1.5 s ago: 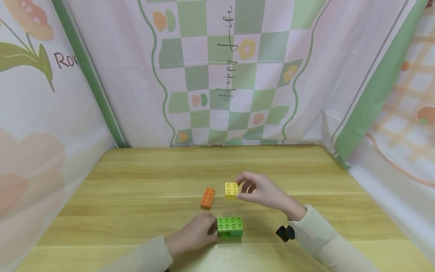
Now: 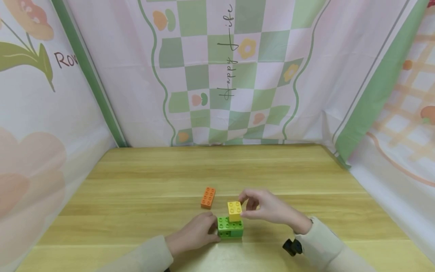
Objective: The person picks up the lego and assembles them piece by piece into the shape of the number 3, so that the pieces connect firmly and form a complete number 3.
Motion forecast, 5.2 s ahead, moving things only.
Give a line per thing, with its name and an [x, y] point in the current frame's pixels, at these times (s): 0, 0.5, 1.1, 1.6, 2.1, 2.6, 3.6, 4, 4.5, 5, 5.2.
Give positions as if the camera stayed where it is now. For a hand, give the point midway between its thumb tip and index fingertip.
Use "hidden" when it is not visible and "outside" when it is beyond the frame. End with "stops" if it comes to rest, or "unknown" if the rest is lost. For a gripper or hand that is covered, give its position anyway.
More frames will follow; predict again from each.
left hand: [229, 235] [229, 235] [229, 235] [229, 235] [229, 235] [229, 235] [229, 235] [229, 234] [223, 222] [220, 209] [218, 204]

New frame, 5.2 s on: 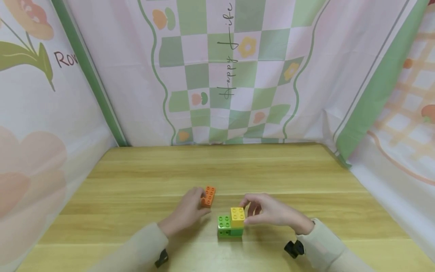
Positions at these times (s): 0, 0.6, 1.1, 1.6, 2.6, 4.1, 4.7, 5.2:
orange flat lego brick: [209, 196] [208, 196] [209, 195] [208, 192] [214, 192] [232, 211] stops
left hand: [218, 203] [220, 199] [217, 200] [213, 196] [217, 195] [238, 213] stops

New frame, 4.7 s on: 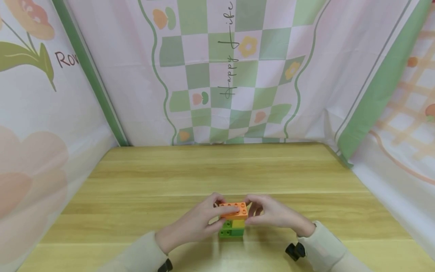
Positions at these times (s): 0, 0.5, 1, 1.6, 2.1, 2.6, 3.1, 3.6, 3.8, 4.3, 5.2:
left hand: [241, 215] [241, 215] [241, 215] [241, 215] [241, 216] [240, 215] [240, 216] [239, 216] [239, 216] [239, 212] [229, 218]

